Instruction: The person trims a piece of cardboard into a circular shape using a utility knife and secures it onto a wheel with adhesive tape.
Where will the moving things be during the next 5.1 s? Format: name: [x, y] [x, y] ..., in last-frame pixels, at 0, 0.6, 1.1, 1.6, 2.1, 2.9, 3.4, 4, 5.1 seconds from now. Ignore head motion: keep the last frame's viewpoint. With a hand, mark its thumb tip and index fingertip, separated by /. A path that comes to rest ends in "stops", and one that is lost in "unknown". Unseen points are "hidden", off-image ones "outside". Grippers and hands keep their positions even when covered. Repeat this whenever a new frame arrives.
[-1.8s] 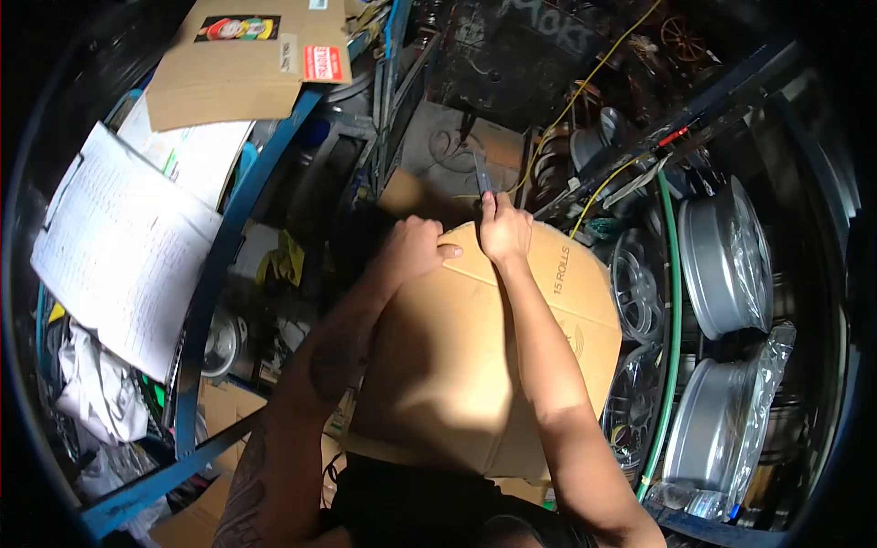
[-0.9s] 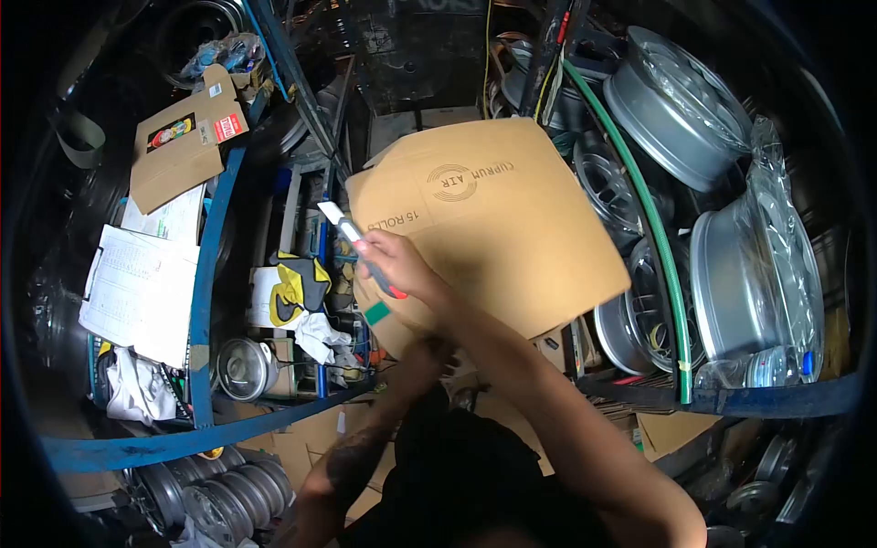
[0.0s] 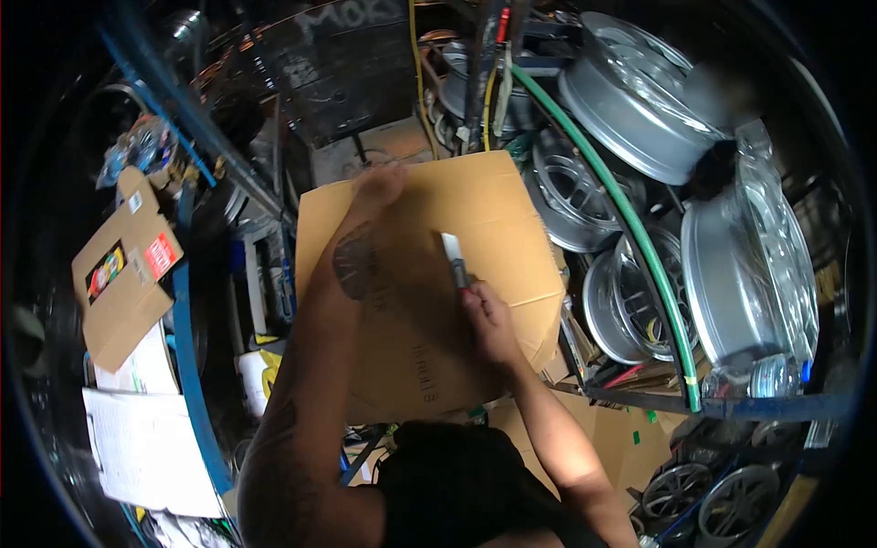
brown printed cardboard sheet: [428, 285] [435, 306] stops
grey and red utility knife: [463, 281] [471, 325] [513, 203] [487, 174] [519, 203] [501, 177] [533, 194] [555, 253] [526, 231]
left hand: [405, 168]/[401, 164] [427, 184]/[423, 186] [426, 207]/[419, 210] [411, 194]/[406, 195] [486, 210]/[472, 180] [485, 207]/[447, 149] [483, 209]/[471, 166] [492, 185]/[482, 185] [484, 176]/[484, 175]
right hand: [465, 295]/[463, 299] [476, 335]/[471, 348] [520, 211]/[524, 216] [495, 183]/[505, 189] [519, 190]/[506, 197] [505, 182]/[506, 175] [538, 198]/[537, 195] [552, 236]/[549, 238] [514, 202]/[516, 214]

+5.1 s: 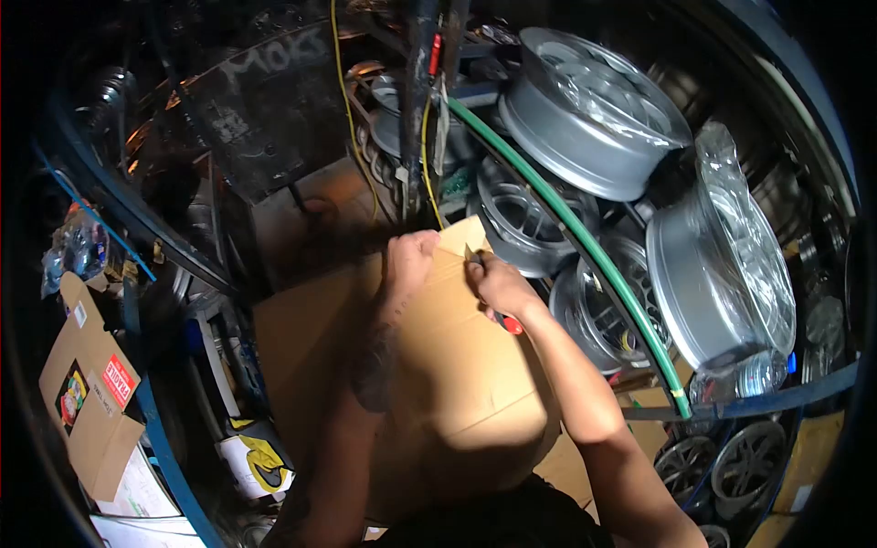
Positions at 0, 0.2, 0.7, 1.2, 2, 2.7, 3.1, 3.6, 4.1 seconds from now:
grey and red utility knife: [491, 292] [484, 289] [475, 277] [455, 263] [298, 316] [251, 323] [266, 292] [299, 297] [290, 328]
left hand: [436, 237]/[435, 234] [435, 237]/[434, 234] [441, 235]/[442, 232] [351, 323]/[307, 294] [301, 386]/[261, 360] [282, 385]/[257, 355] [285, 385]/[262, 352] [274, 355]/[272, 355] [259, 356]/[256, 354]
right hand: [473, 264]/[477, 275] [473, 262]/[479, 270] [476, 240]/[481, 252] [448, 236]/[456, 248] [267, 298]/[284, 298] [263, 329]/[254, 340] [277, 296]/[268, 303] [293, 299]/[311, 300] [279, 331]/[287, 312]

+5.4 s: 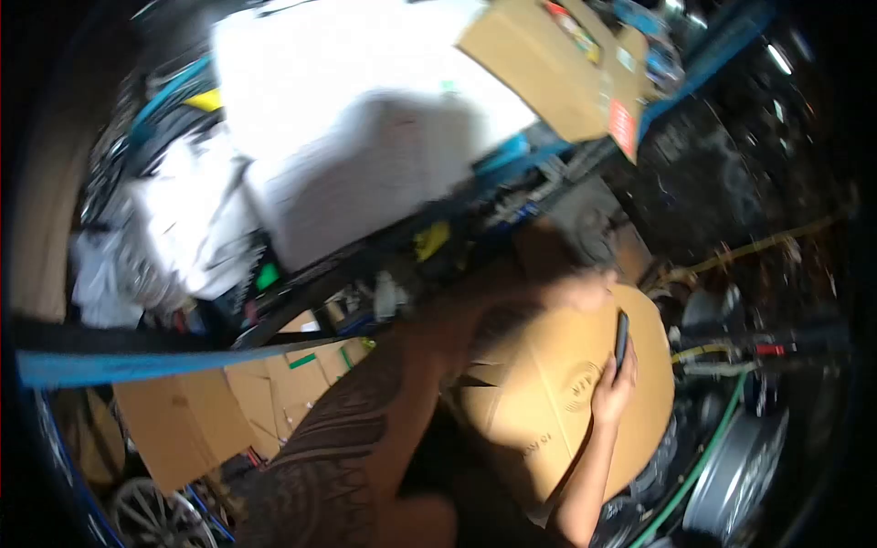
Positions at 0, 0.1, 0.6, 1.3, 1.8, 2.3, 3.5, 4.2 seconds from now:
grey and red utility knife: [621, 342] [608, 355] [595, 364] [582, 376] [572, 385] [575, 401] stops
roll of tan packing tape: hidden hidden hidden [212, 338] [336, 534] [631, 436] [704, 440] [685, 417]
left hand: [608, 299]/[606, 285] [608, 297]/[605, 282] [377, 370]/[385, 369] [193, 314]/[197, 303] [307, 522]/[297, 514] [642, 417]/[645, 412] [704, 414]/[699, 412] [695, 379]/[687, 376]
right hand: [614, 358]/[630, 339] [600, 372]/[618, 353] [593, 393]/[610, 372] unknown

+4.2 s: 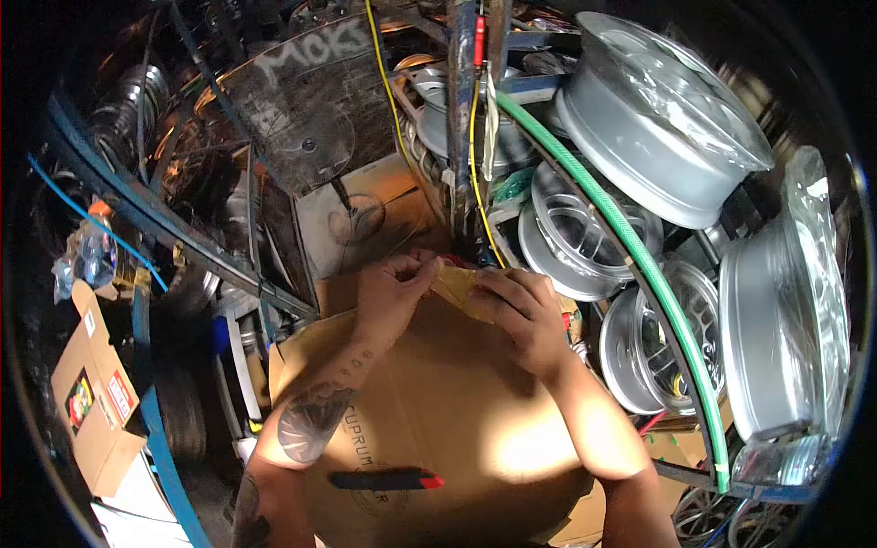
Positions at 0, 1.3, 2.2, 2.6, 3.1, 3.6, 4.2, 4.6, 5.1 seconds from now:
roll of tan packing tape: [491, 295] [589, 341] [634, 451] [598, 491] [564, 538] outside outside outside outside
left hand: [430, 263]/[426, 271] [491, 322]/[490, 292] [573, 393]/[587, 369] [603, 457]/[606, 451] [609, 450]/[605, 446] [595, 496]/[577, 494] outside outside outside/[287, 543]
right hand: [502, 314]/[484, 293] [587, 332]/[558, 325] [631, 450]/[617, 428] [599, 498]/[601, 473] [575, 530]/[573, 508] outside/[574, 532] outside/[527, 540] outside [293, 515]/[294, 505]

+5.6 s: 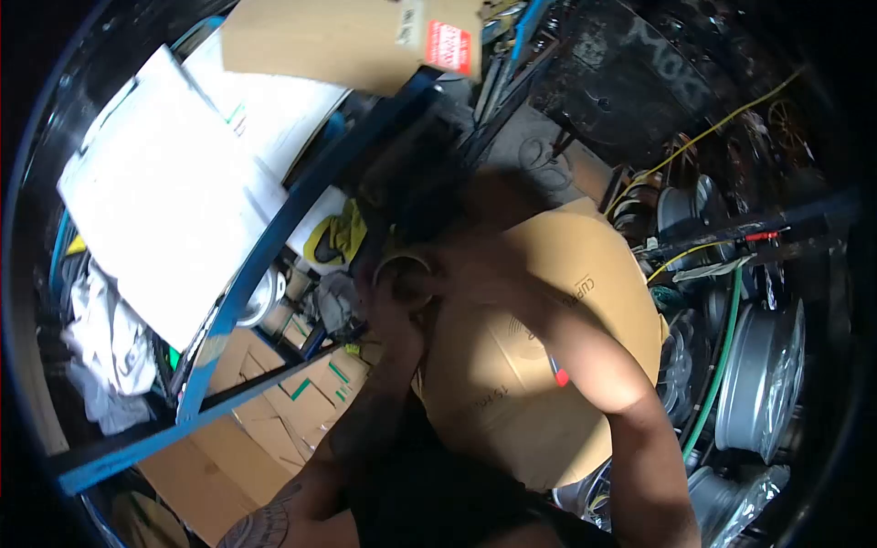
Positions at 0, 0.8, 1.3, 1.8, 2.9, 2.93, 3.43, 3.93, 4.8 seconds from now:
roll of tan packing tape: [404, 281] [628, 240] [693, 310] [664, 369] [612, 455] [597, 468] [522, 511] [500, 507] [381, 256]
left hand: [393, 272]/[374, 258] [599, 260]/[596, 218] [621, 245]/[598, 228] [648, 375]/[664, 370] [656, 391]/[657, 378] [658, 386]/[657, 374] [621, 466]/[613, 458] [520, 542]/[500, 522] [388, 260]/[393, 247]
right hand: [422, 276]/[428, 256] [618, 232]/[609, 219] [696, 309]/[689, 289] [670, 364]/[676, 352] [612, 455]/[627, 439] [601, 466]/[616, 451] [531, 511]/[547, 498] [503, 512]/[534, 486] [445, 256]/[460, 252]

